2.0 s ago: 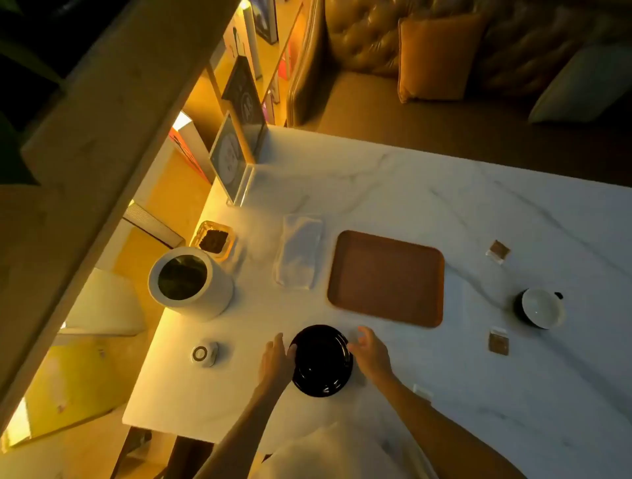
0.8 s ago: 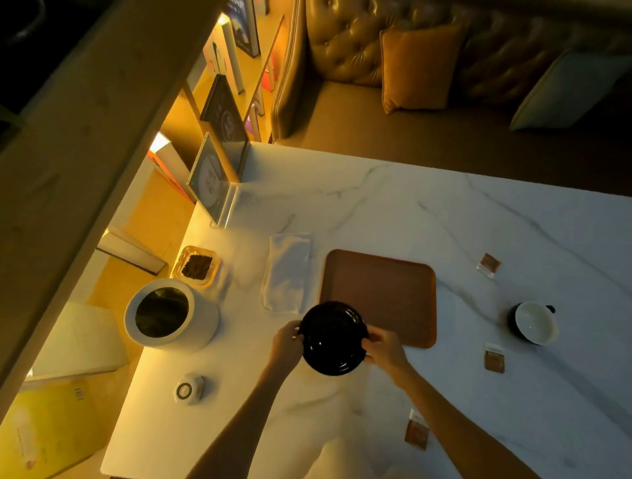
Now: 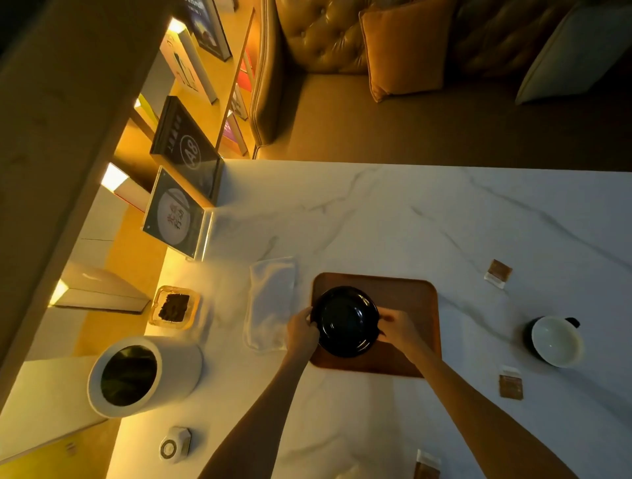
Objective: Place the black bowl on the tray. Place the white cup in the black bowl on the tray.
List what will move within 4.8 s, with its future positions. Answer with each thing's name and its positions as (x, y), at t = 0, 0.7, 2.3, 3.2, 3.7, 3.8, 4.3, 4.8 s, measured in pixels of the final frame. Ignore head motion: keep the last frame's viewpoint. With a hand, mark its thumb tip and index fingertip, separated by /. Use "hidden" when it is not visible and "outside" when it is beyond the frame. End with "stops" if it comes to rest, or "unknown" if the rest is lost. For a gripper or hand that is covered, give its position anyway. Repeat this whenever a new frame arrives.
left hand: (311, 322)/(314, 307) (314, 323)/(314, 326) (301, 343)/(297, 335) (387, 425)/(384, 405) (499, 393)/(483, 388) (519, 381)/(500, 376) (551, 334)/(529, 313) (548, 343)/(549, 335)
right hand: (372, 322)/(367, 320) (374, 321)/(373, 313) (392, 362)/(396, 347) (511, 473)/(512, 451) outside outside (604, 351)/(600, 343) (586, 361)/(576, 340)

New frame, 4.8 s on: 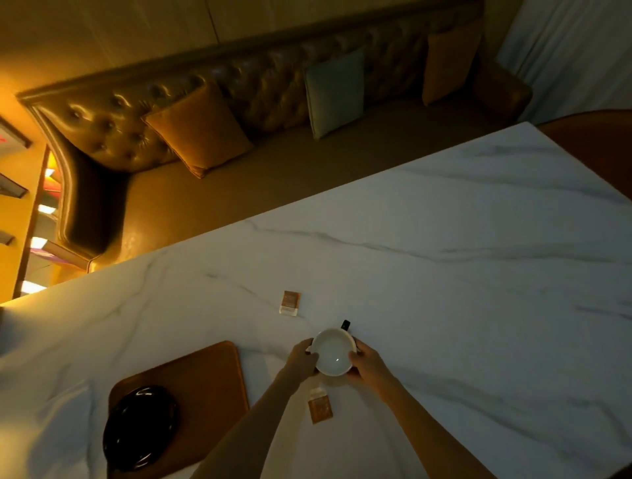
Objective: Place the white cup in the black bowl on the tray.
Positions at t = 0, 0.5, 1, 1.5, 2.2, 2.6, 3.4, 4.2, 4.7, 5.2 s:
white cup with black exterior: (334, 352) (265, 409) outside outside (129, 431) (131, 430) (133, 429) (126, 433) (125, 427) (125, 427)
left hand: (317, 356)/(323, 346) (246, 433)/(248, 410) outside outside (115, 458)/(108, 442) (115, 457)/(118, 433) (110, 444)/(118, 436) (103, 444)/(113, 435) outside outside
right hand: (350, 357)/(347, 339) (286, 404)/(275, 394) outside outside/(126, 462) (133, 437)/(142, 408) (139, 431)/(153, 402) (142, 424)/(154, 411) (139, 426)/(152, 411) (47, 411)/(59, 411) outside/(12, 471)

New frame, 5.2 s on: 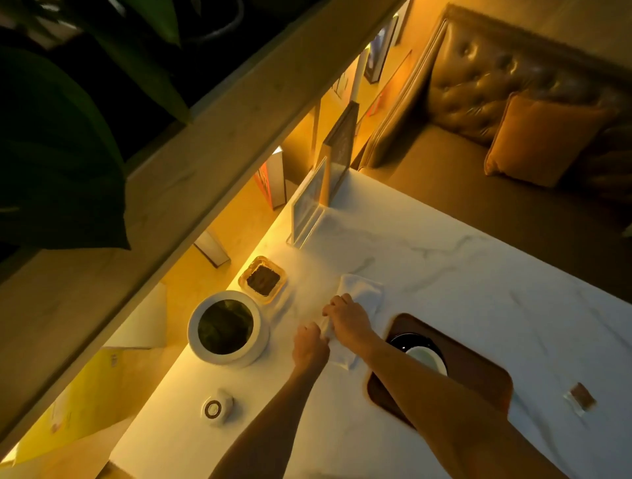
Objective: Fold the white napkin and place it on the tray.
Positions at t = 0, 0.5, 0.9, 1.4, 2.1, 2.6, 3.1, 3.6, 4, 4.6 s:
white napkin: (351, 318) (352, 326) (359, 318) (535, 397) outside outside outside outside outside outside
left hand: (325, 333)/(320, 333) (320, 338)/(318, 337) (361, 304)/(368, 294) outside outside unknown
right hand: (329, 316)/(326, 308) (340, 318)/(341, 318) (357, 311)/(357, 293) outside outside unknown

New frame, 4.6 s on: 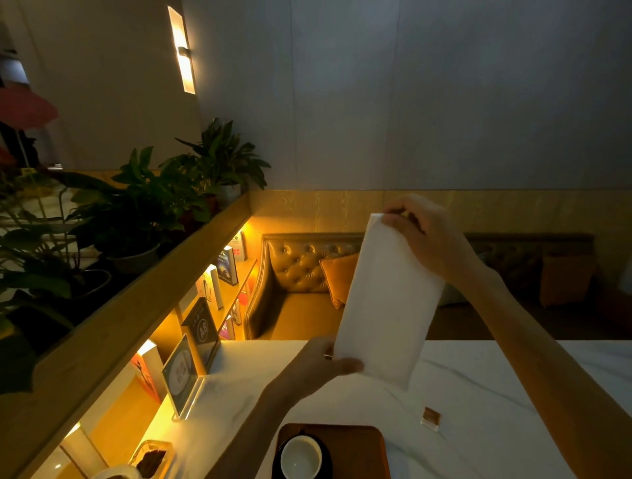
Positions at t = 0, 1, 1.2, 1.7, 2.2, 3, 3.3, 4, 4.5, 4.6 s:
white napkin: (388, 301) (360, 297) (368, 302) (378, 351) (368, 377) (369, 388) (369, 400) (373, 373) (395, 390) (388, 393)
left hand: (362, 356)/(365, 340) (294, 303)/(290, 301) (299, 298)/(298, 299) (336, 331)/(328, 311) (337, 335)/(339, 328) (332, 358)/(339, 356) (361, 370)/(343, 340) (323, 364)/(333, 361) (333, 373)/(338, 368) (329, 365)/(334, 361)
right hand: (388, 217)/(382, 212) (416, 242)/(417, 234) (436, 256)/(440, 251) (406, 305)/(405, 279) (360, 339)/(358, 330) (358, 361)/(355, 348) (353, 366)/(348, 358) (416, 333)/(422, 301) (453, 355)/(467, 327) (447, 367)/(460, 340)

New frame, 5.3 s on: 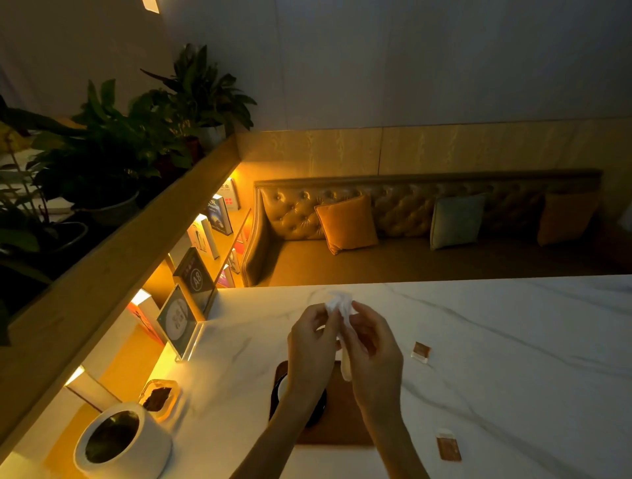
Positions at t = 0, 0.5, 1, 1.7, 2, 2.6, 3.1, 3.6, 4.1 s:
white napkin: (342, 321) (342, 321) (337, 360) (345, 358) (337, 354) (347, 349) (341, 348) (339, 358) (348, 365)
left hand: (334, 309)/(338, 305) (339, 313)/(352, 313) (312, 330)/(332, 330) (327, 348)/(325, 328) (312, 355)/(318, 328) (300, 352)/(320, 340) (316, 350)/(319, 333) (319, 343)/(317, 332) (320, 345)/(330, 348)
right hand: (345, 328)/(353, 307) (336, 329)/(341, 309) (355, 326)/(360, 299) (368, 349)/(368, 332) (367, 349)/(363, 324) (383, 334)/(371, 325) (361, 365)/(362, 326) (362, 346)/(363, 335) (374, 349)/(367, 345)

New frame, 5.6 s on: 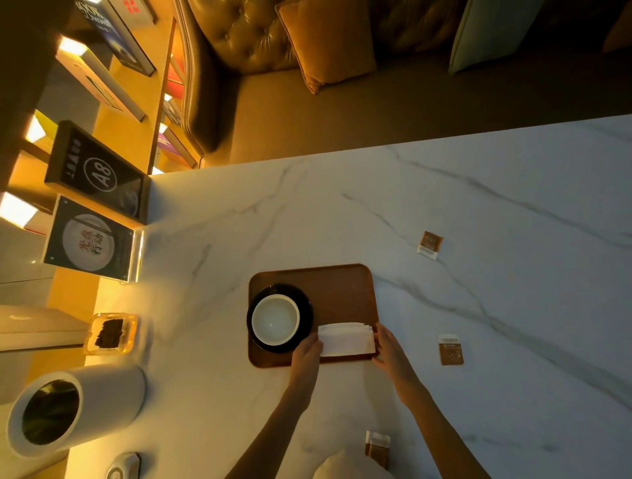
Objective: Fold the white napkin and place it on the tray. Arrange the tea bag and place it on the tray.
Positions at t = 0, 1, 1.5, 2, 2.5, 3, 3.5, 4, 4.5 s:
brown tea bag packet: (377, 447) (377, 447) (377, 458) (377, 423) (397, 358) (392, 341) (397, 315) (380, 265) (368, 267)
brown tea bag packet: (450, 351) (450, 351) (450, 351) (450, 351) (449, 347) (441, 350) (402, 314) (379, 265) (368, 267)
brown tea bag packet: (430, 244) (430, 244) (430, 244) (430, 244) (430, 244) (430, 244) (430, 244) (428, 242) (414, 240)
left hand: (322, 343)/(315, 334) (325, 403)/(332, 394) (359, 459)/(365, 462) (385, 447)/(384, 438) (410, 371)/(411, 364) (400, 349)/(403, 339) (405, 314)/(414, 318) (384, 265)/(390, 262) (370, 260)/(374, 262)
right hand: (378, 325)/(372, 325) (419, 404)/(412, 407) outside/(391, 475) (387, 445)/(387, 429) (452, 362)/(445, 356) (456, 347)/(460, 346) (408, 315)/(414, 311) (433, 243)/(443, 252) (418, 245)/(417, 244)

